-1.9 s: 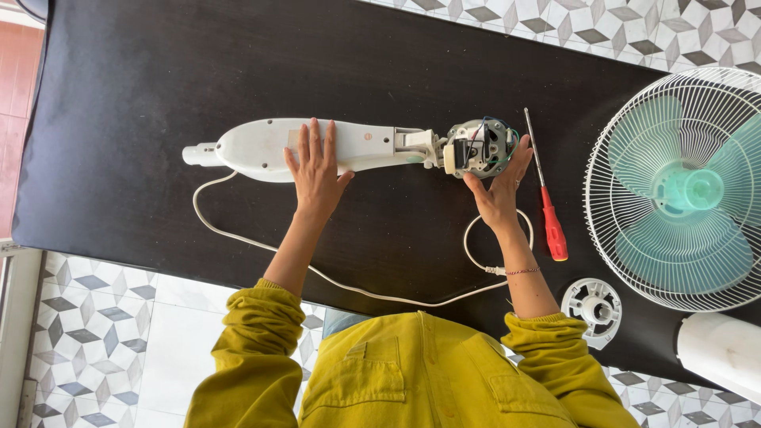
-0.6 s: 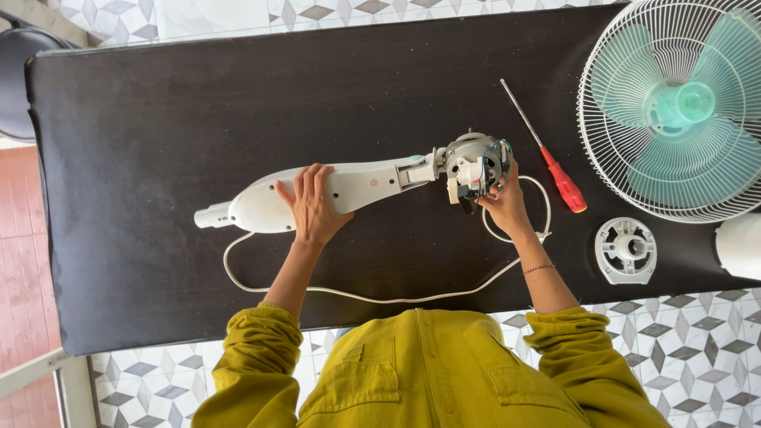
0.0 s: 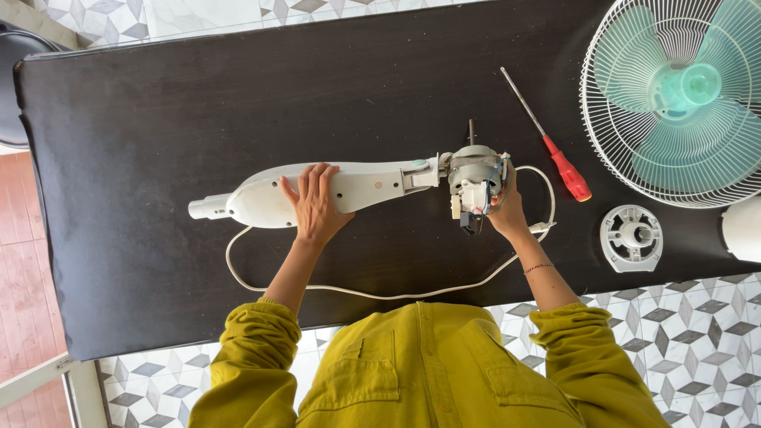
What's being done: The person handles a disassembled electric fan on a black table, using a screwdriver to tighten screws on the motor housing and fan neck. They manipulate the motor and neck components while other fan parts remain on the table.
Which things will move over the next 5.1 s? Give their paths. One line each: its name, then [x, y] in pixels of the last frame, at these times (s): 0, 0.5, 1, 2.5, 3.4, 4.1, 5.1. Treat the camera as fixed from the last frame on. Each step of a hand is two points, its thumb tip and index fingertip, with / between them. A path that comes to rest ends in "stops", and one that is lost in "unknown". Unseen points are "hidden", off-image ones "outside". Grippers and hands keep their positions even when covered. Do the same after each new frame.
white fan neck with motor and cord: [359, 188] [361, 189] [359, 188] [358, 191] [370, 176] stops
red-handled screwdriver: [547, 139] [547, 139] [547, 139] [565, 150] [483, 248] [458, 242] [418, 226]
left hand: [353, 211]/[337, 167] [352, 215]/[339, 167] [352, 211]/[338, 164] [366, 212]/[343, 167] [352, 205]/[350, 152] stops
right hand: [475, 197]/[504, 155] [474, 205]/[499, 166] [523, 207]/[525, 185] [580, 189]/[584, 178] [529, 300]/[556, 281] [499, 284]/[520, 253] [490, 259]/[479, 225]

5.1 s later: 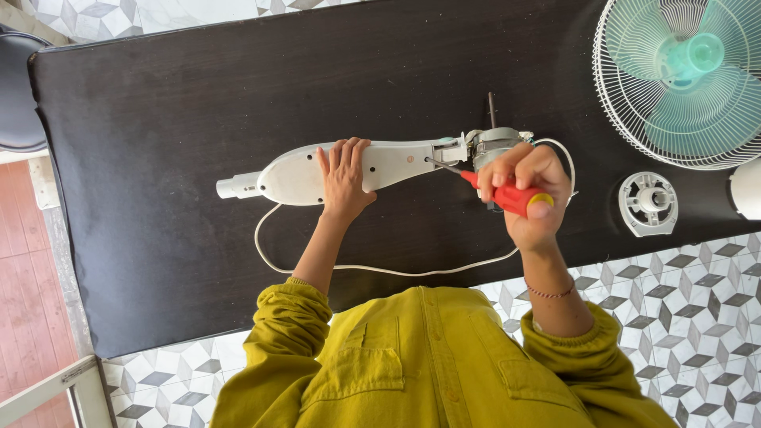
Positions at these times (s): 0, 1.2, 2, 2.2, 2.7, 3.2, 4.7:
red-handled screwdriver: [473, 180] [458, 163] [474, 175] [474, 197] [475, 176] [457, 189] [450, 192]
right hand: [542, 210]/[520, 185] [480, 174]/[491, 163] [510, 188]/[526, 184] [520, 238]/[510, 244] [501, 188]/[526, 180] [460, 232]/[489, 215] [458, 216]/[475, 194]

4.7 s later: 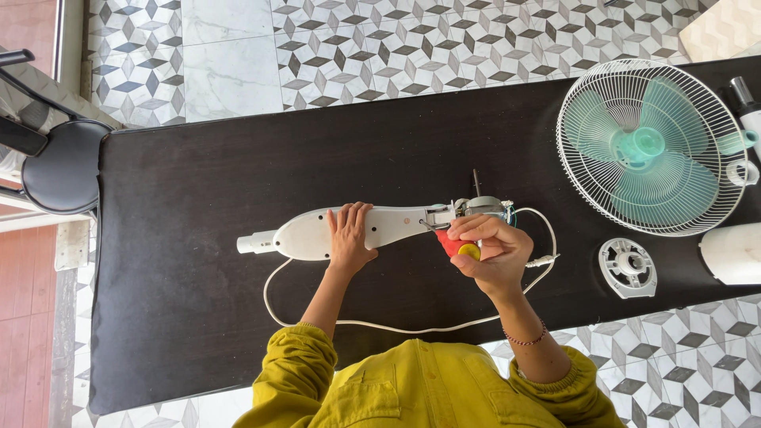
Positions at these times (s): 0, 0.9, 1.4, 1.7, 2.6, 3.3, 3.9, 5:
red-handled screwdriver: [444, 238] [446, 235] [453, 239] [451, 243] [460, 240] [465, 240] [455, 236] [453, 237]
right hand: [451, 257]/[464, 239] [476, 264]/[485, 274] [463, 262]/[481, 244] [467, 286]/[472, 252] [500, 285]/[472, 251] [509, 272]/[489, 237] [483, 255]/[480, 241] [482, 271]/[472, 256]

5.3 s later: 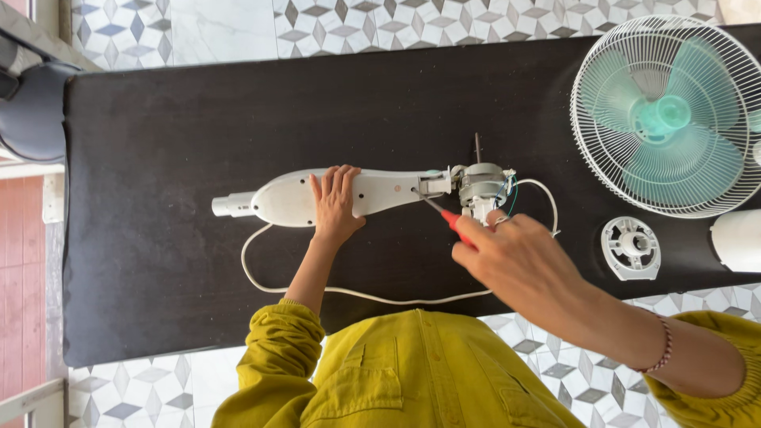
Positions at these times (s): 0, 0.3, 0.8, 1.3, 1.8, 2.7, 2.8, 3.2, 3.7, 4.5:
red-handled screwdriver: [448, 216] [457, 211] [449, 214] [447, 218] [445, 220] [437, 193] [435, 184] [429, 186] [430, 164] [434, 158]
left hand: [359, 218]/[357, 170] [359, 220]/[356, 172] [359, 222]/[356, 174] [360, 223]/[357, 173] [359, 223]/[357, 174] [399, 209]/[399, 167] [397, 206]/[399, 169] stops
right hand: [483, 256]/[475, 243] [475, 241]/[481, 195] [486, 245]/[458, 224] [468, 258]/[458, 217] [482, 265]/[459, 246] [445, 218]/[459, 197] [442, 207]/[462, 190] [489, 218]/[468, 229] [471, 154]/[457, 166] [466, 153]/[454, 146]

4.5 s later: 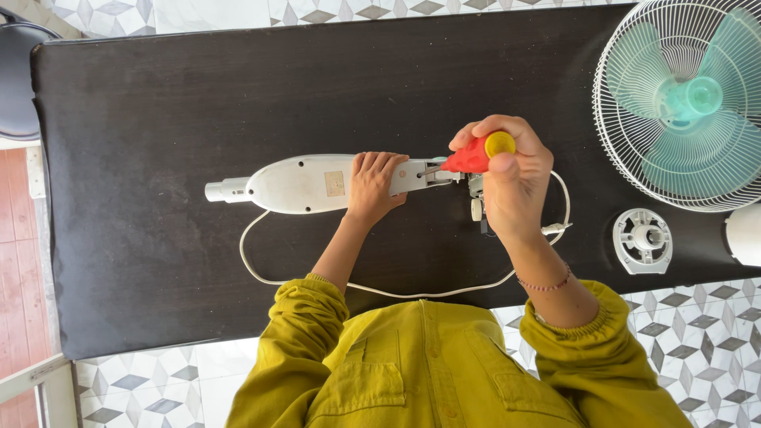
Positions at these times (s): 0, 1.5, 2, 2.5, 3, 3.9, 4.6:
red-handled screwdriver: [453, 164] [452, 180] [440, 229] [457, 212] [447, 181] [461, 185] [446, 188]
right hand: [492, 163]/[476, 149] [506, 183]/[471, 192] [421, 253]/[437, 240] [470, 238]/[469, 241] [480, 182]/[471, 196] [522, 197]/[507, 210] [497, 229]/[484, 241]

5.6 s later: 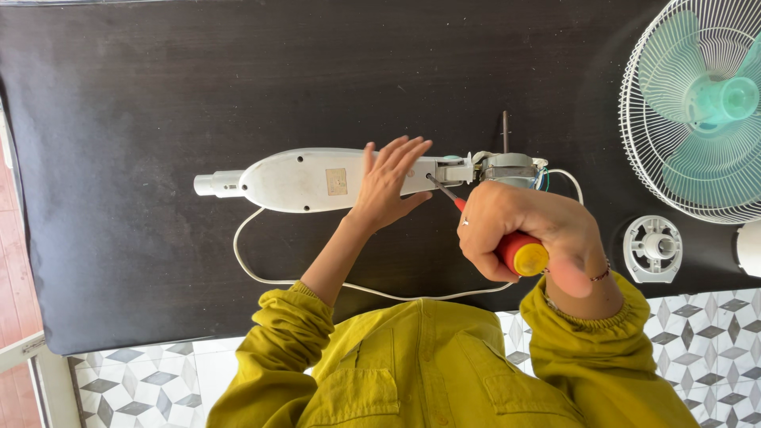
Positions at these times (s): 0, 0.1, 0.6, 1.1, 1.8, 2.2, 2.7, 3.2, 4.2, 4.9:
white fan neck with motor and cord: [383, 178] [383, 178] [382, 173] [383, 172] [381, 167] [384, 163] [383, 163] [382, 163] [382, 169] [380, 169]
red-handled screwdriver: [464, 207] [460, 206] [461, 205] [496, 208] [460, 209] [464, 214] [466, 207] [460, 210] [467, 216] [471, 200]
left hand: [427, 196]/[429, 146] [435, 191]/[449, 154] [438, 181]/[442, 173] [442, 180]/[439, 172] [438, 181]/[445, 168] [434, 169]/[435, 164] [438, 170]/[432, 164] [430, 179]/[431, 141] [430, 190]/[433, 149] [441, 175]/[438, 168]
right hand: [601, 279]/[527, 267] [591, 278]/[522, 262] [553, 225]/[491, 211] [462, 249]/[491, 239] [492, 255]/[514, 230] [513, 250]/[488, 215] [492, 248]/[518, 220] [522, 243]/[489, 205] [523, 268]/[510, 257] [538, 234]/[527, 201]

